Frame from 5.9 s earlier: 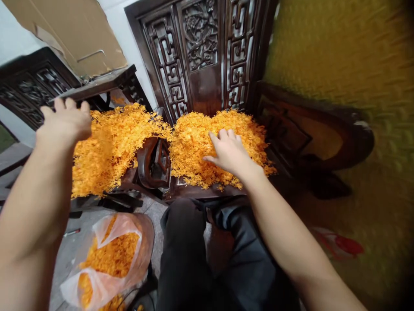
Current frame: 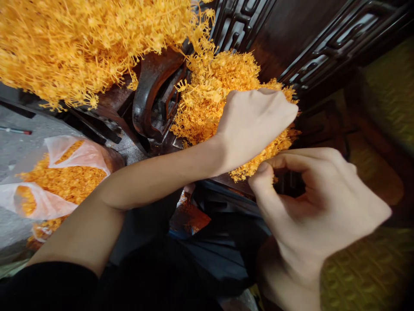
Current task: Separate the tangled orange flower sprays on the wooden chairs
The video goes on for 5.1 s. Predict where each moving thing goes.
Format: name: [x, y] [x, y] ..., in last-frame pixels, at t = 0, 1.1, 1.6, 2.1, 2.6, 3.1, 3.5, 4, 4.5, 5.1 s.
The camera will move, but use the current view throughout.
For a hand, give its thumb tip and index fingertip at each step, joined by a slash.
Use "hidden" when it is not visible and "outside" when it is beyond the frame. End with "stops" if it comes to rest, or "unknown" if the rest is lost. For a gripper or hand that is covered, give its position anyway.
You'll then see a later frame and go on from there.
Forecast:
orange flower spray: hidden hidden hidden hidden hidden [257, 136] [248, 142] [236, 148] [252, 135] [285, 187]
right hand: [260, 168]/[268, 167] [305, 181]/[299, 174] [306, 181]/[302, 179] [243, 160]/[264, 159] [280, 142]/[295, 115] [293, 126]/[290, 118] [273, 129]/[257, 117] [258, 142]/[251, 142] [252, 133]/[256, 115] [309, 128]/[277, 146]

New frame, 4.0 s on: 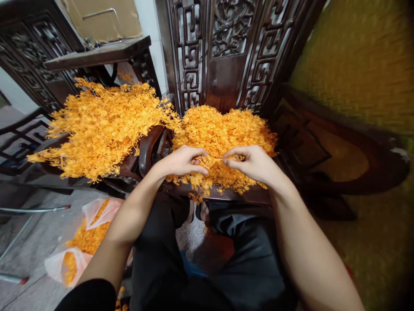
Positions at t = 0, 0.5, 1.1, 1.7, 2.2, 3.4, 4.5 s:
orange flower spray: [213, 169] [214, 159] [241, 186] [216, 168] [215, 166] [236, 161] [224, 185]
left hand: [210, 171]/[207, 162] [219, 152]/[207, 157] [213, 151]/[212, 150] [207, 152]/[212, 150] [193, 149]/[203, 148] [223, 153]/[214, 161] [213, 133]/[216, 134]
right hand: [224, 161]/[222, 161] [215, 158]/[213, 147] [229, 150]/[229, 161] [218, 152]/[216, 160] [229, 161]/[221, 157] [252, 128]/[241, 141] [209, 145]/[196, 170]

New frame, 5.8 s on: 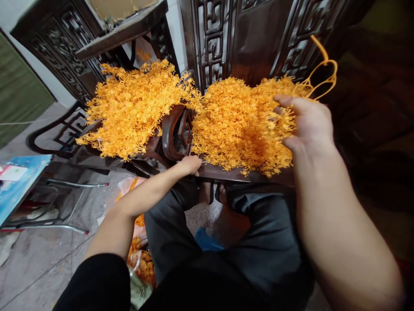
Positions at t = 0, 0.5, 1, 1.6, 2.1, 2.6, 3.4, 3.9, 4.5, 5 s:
orange flower spray: [291, 112] hidden hidden [288, 121] [274, 154] [276, 167] [226, 147] [217, 124] [233, 118] [236, 110]
left hand: [195, 177]/[196, 170] [206, 158]/[211, 161] [233, 120]/[241, 119] [241, 104]/[250, 102] [262, 136]/[303, 122] [254, 164]/[262, 140] [224, 141]/[222, 147] [213, 123]/[213, 133] [227, 133]/[225, 143] [224, 128]/[222, 138]

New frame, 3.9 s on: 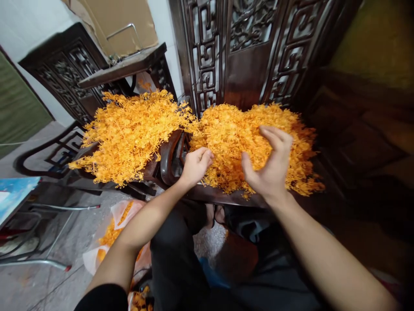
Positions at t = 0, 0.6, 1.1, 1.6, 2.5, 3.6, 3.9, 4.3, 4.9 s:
orange flower spray: [217, 151] [232, 145] [234, 137] [232, 137] [226, 144] [232, 138] stops
left hand: [213, 150]/[213, 160] [227, 160]/[225, 169] [224, 154]/[221, 163] [217, 151]/[215, 160] [219, 150]/[214, 161] [223, 150]/[221, 159] [222, 142]/[217, 150] [225, 141]/[219, 150] [227, 150]/[221, 160]
right hand: [237, 156]/[253, 128] [257, 134]/[254, 138] [265, 125]/[251, 127] [271, 123]/[258, 123] unknown

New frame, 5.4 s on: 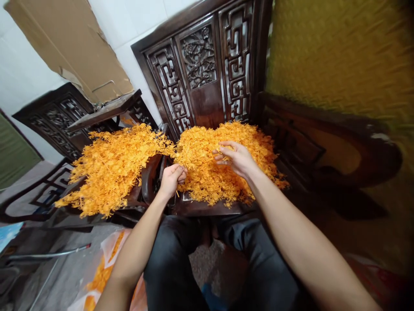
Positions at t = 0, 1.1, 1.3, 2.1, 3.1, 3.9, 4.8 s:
orange flower spray: [194, 154] [192, 158] [184, 155] [196, 155] [191, 158] [196, 158] [194, 165]
left hand: [184, 165]/[185, 172] [184, 170]/[181, 181] [176, 167]/[175, 177] [190, 168]/[190, 177] [190, 169]/[190, 176] [193, 166]/[192, 176] [199, 176]/[197, 185]
right hand: [217, 149]/[221, 146] [203, 159]/[209, 163] [233, 136]/[237, 144] [210, 157]/[209, 143] [193, 163]/[197, 158] [208, 150]/[209, 143] [200, 168]/[196, 162]

